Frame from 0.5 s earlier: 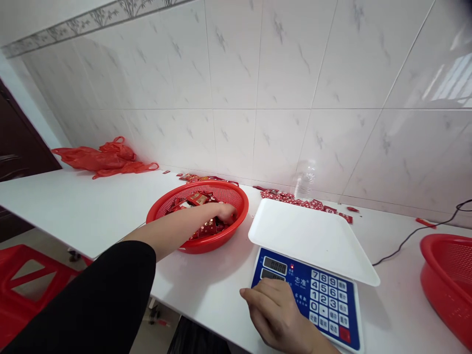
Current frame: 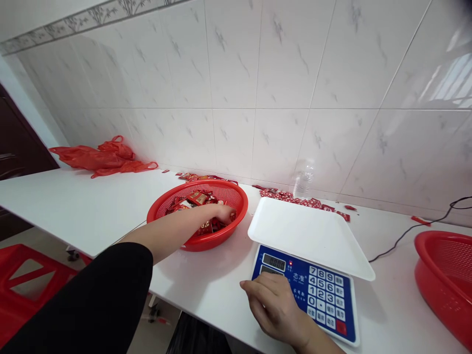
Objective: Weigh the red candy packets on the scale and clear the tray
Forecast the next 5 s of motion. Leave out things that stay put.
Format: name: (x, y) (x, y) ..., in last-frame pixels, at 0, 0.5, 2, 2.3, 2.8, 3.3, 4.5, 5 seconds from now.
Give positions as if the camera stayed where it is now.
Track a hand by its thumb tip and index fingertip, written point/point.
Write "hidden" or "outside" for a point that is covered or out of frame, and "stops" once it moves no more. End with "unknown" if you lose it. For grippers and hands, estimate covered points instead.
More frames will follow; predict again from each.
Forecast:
bunch of red candy packets: hidden hidden hidden (225, 202) (266, 200) (284, 225) (276, 218) (276, 218)
right hand: (254, 295)/(239, 287) (253, 292)/(240, 286) (253, 288)/(241, 281) (254, 287)/(242, 281) (255, 283)/(243, 276) stops

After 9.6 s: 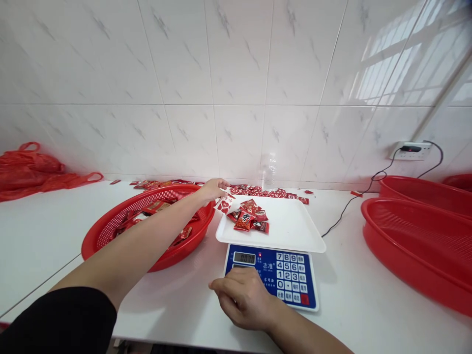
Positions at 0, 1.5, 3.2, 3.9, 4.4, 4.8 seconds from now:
red and white candy packet: (225, 203) hidden (227, 212) (223, 214) (225, 216) (245, 203)
left hand: (227, 197)/(231, 188) (218, 240)/(216, 213) (217, 237)/(217, 217) stops
right hand: (222, 293)/(209, 290) (253, 216)/(258, 200) (374, 213)/(364, 201) (226, 225)/(229, 204) (229, 216)/(236, 213) (251, 199)/(255, 202)

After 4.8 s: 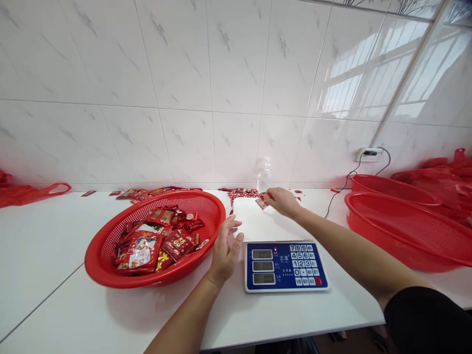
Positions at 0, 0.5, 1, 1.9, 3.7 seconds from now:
red perforated basket of candy: (156, 237) (156, 237) (156, 237) hidden (182, 229)
red and white candy packet: (263, 201) (364, 193) hidden hidden hidden
left hand: (240, 235)/(235, 217) (245, 235)/(240, 216) (248, 239)/(244, 221) unknown
right hand: (261, 199)/(263, 202) (371, 184)/(371, 192) (327, 207)/(325, 200) (272, 288)/(263, 284) (267, 280)/(258, 278)

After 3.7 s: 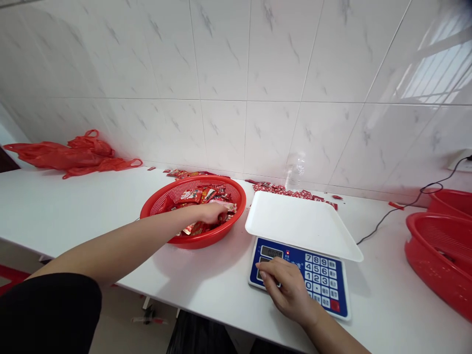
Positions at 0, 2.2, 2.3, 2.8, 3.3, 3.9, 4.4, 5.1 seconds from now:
red candy packet with round white logo: hidden hidden hidden (263, 196) (271, 205) (274, 209) (270, 207) (267, 207)
right hand: (265, 275)/(256, 269) (265, 267)/(258, 262) (265, 267)/(258, 262) (266, 267)/(258, 262) (266, 267)/(259, 261) (266, 267)/(259, 262) (253, 304)/(247, 292) (254, 301)/(248, 290)

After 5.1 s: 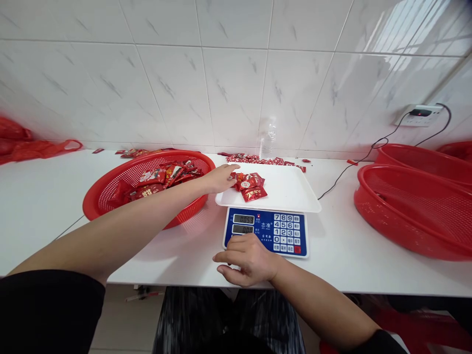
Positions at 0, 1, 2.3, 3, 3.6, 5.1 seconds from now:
red candy packet with gold lettering: (254, 194) (254, 194) (266, 159) hidden hidden hidden
tiny red and gold candy: (222, 179) (222, 179) (222, 179) (222, 179) (210, 183) hidden
red candy packet with round white logo: (236, 181) (224, 182) (224, 182) (224, 182) (220, 179) hidden
left hand: (236, 181)/(240, 168) (202, 210)/(200, 191) (206, 210)/(203, 193) (206, 209)/(200, 192) (208, 211)/(205, 195) (213, 209)/(211, 193)
right hand: (219, 272)/(215, 263) (227, 238)/(220, 232) (263, 160)/(265, 163) (363, 165)/(347, 164) (226, 183)/(224, 178) (242, 239)/(243, 229)

